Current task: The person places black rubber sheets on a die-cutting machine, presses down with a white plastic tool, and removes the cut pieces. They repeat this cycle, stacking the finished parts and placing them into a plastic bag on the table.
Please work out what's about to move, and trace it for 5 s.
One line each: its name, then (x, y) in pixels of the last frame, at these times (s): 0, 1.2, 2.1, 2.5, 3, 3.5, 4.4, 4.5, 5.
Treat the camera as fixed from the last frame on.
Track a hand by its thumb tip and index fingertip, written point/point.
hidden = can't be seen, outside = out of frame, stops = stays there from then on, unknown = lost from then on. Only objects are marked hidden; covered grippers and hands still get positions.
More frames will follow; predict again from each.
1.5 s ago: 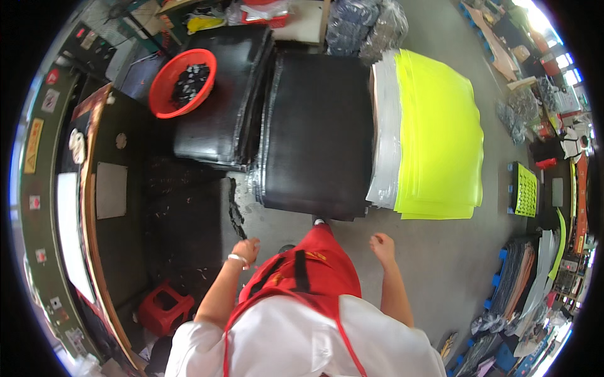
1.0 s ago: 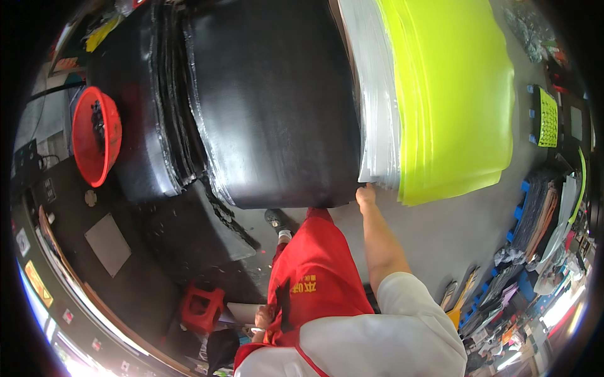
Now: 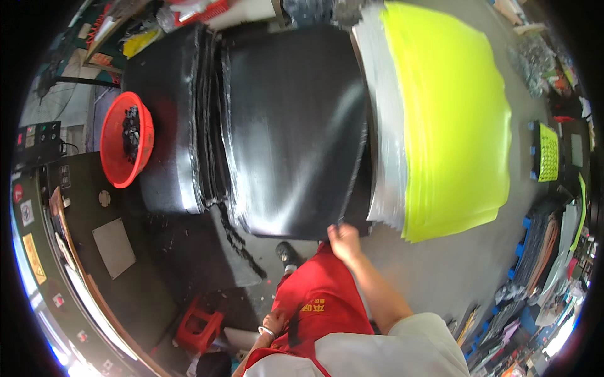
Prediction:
black rubber sheet: (297, 137) (221, 199) (185, 308) (184, 283) (176, 259) (176, 240) (157, 361) (138, 336) (109, 292)
left hand: (284, 313)/(283, 310) (193, 293)/(206, 283) outside outside/(132, 376) (103, 341)/(92, 329) (93, 335)/(85, 321) outside outside (122, 341)/(122, 342)
right hand: (329, 227)/(333, 237) (396, 172)/(411, 145) (227, 290)/(238, 288) (207, 273)/(217, 267) (214, 264)/(218, 259) (206, 274)/(208, 268) (125, 263)/(125, 253) (123, 280)/(121, 272) (99, 264)/(109, 262)

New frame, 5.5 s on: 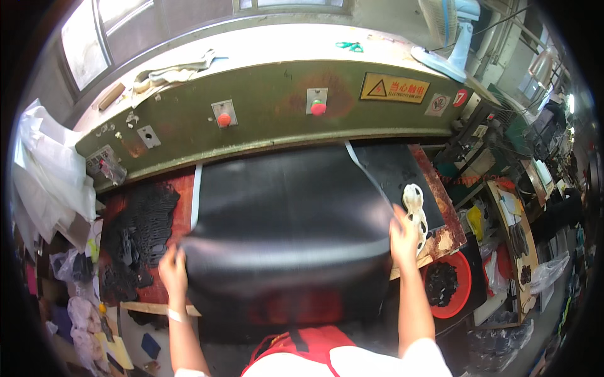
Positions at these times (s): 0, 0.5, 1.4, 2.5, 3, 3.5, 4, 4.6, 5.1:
black rubber sheet: (291, 236) (288, 241) (284, 212) (278, 210) (296, 195) (293, 212) stops
white sole-shaped cutting die: (415, 215) (415, 215) (412, 215) (345, 189) (215, 185) (220, 201) (220, 201) (220, 201) (219, 209)
red wooden sliding press table: (278, 231) (278, 231) (278, 231) (278, 231) (278, 231) (252, 246) (262, 247) (293, 240) (344, 225)
left hand: (181, 251)/(176, 244) (210, 292)/(200, 283) (190, 237)/(181, 236) (217, 237)/(205, 229) (222, 230)/(214, 220) (211, 247)/(205, 235) (218, 247)/(217, 245) (215, 274)/(216, 272) (201, 227)/(196, 223)
right hand: (392, 219)/(393, 207) (378, 263)/(388, 254) (395, 247)/(419, 222) (363, 222)/(362, 199) (231, 229)/(234, 196) (316, 194)/(331, 172) (354, 181)/(399, 171) (291, 266)/(297, 261) (282, 243)/(289, 240)

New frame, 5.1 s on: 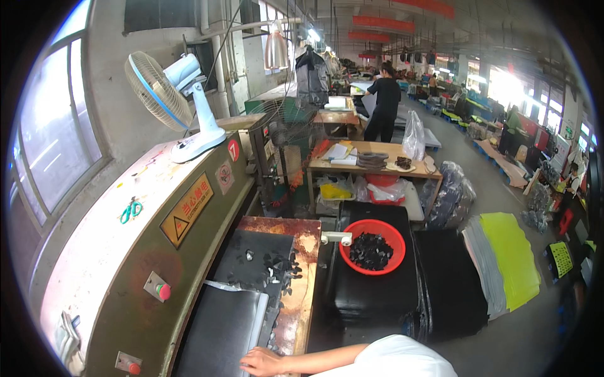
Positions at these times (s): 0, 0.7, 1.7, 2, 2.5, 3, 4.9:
white sole-shaped cutting die: outside outside (210, 371) (202, 364) (189, 356) hidden (198, 337)
red wooden sliding press table: (255, 316) (250, 344) (250, 344) outside (216, 375) (209, 368) outside
right hand: (243, 371)/(244, 365) outside outside/(210, 369) outside/(196, 359) (164, 287)/(174, 259) (216, 338)/(211, 335) (219, 350)/(200, 322)

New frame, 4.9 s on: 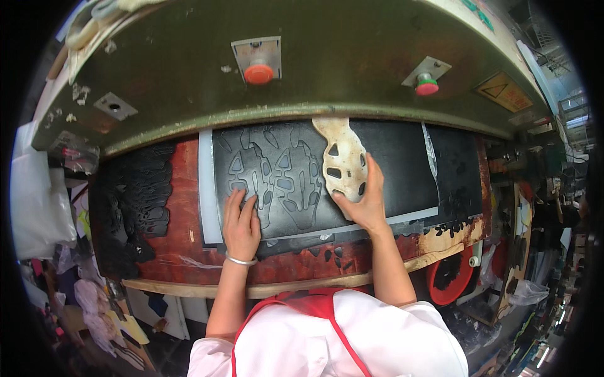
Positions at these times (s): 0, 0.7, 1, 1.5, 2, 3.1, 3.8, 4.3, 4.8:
white sole-shaped cutting die: (342, 156) (347, 149) (349, 147) (353, 142) (345, 207) (383, 176) (377, 155) (371, 139) (380, 175)
red wooden sliding press table: (297, 212) (241, 180) (201, 178) (225, 197) (305, 259) (303, 233) (301, 193) (304, 183) (304, 225)
left hand: (254, 215)/(253, 200) (265, 166)/(257, 155) (274, 169)/(262, 154) (287, 244)/(281, 242) (277, 263)/(274, 242) (267, 250)/(266, 229) (260, 202)/(261, 196) (272, 227)/(269, 225) (267, 250)/(259, 230)
right hand: (341, 196)/(372, 159) (415, 104)/(450, 96) (379, 167)/(387, 162) (377, 201)/(386, 188) (338, 253)/(368, 208) (371, 223)/(402, 183) (401, 112)/(456, 107) (369, 216)/(370, 212) (366, 219)/(395, 180)

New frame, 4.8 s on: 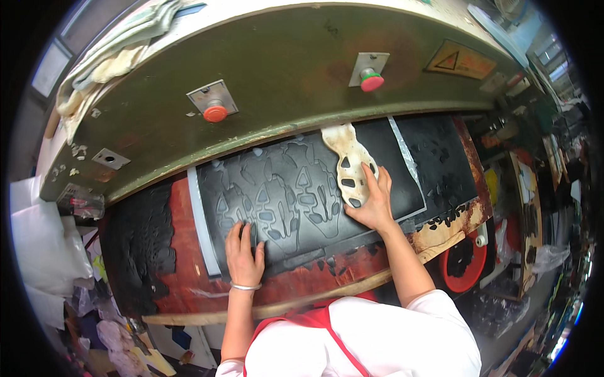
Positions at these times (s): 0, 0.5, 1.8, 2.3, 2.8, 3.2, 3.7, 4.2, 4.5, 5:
black rubber sheet: (307, 188) (312, 201) (311, 193) (294, 155) (294, 155) (294, 155) (310, 188) (327, 221) (350, 226) (346, 224)
white sole-shaped cutting die: (351, 162) (422, 196) (372, 157) (363, 125) (363, 125) (363, 125) (371, 149) (441, 184) (456, 209) (456, 218)
red wooden sliding press table: (297, 231) (297, 231) (297, 231) (301, 213) (296, 198) (304, 190) (314, 220) stops
left hand: (263, 247)/(253, 229) (272, 270)/(267, 249) (279, 289)/(274, 269) (265, 247)/(265, 237) (251, 209)/(252, 198) (259, 225)/(257, 223) (327, 260)/(332, 236) (331, 313)/(334, 297) (369, 279)/(381, 263) (387, 262)/(401, 253)
right hand: (348, 205)/(364, 162) (421, 234)/(440, 198) (377, 196)/(392, 172) (355, 102)/(396, 77) (352, 142)/(384, 117) (348, 205)/(351, 197) (369, 188)/(380, 148) (437, 214)/(449, 186) (440, 239)/(461, 216) (423, 245)/(426, 241)

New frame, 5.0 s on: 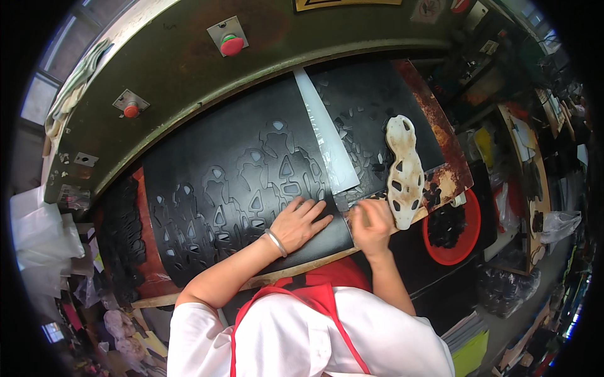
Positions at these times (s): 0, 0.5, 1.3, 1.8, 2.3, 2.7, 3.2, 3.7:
black rubber sheet: (241, 184) (237, 188) (234, 186) (229, 196) (229, 196) (226, 192) (236, 187) (227, 198)
bunch of black cut rubber pieces: (293, 168) (294, 169) (183, 106) (218, 189) (219, 207) (256, 199) (238, 185) (110, 108)
left hand: (314, 227)/(332, 216) (314, 228)/(313, 204) (147, 100)/(159, 96) (239, 203)/(243, 194) (256, 238)/(257, 228) (261, 217)/(266, 213) (201, 157)/(213, 161) (70, 112)/(84, 101)
right hand: (360, 207)/(363, 201) (326, 207)/(330, 169) (326, 179)/(320, 192) (283, 239)/(289, 223) (285, 221)/(296, 205) (282, 222)/(287, 222) (276, 225)/(276, 228) (260, 244)/(264, 241)

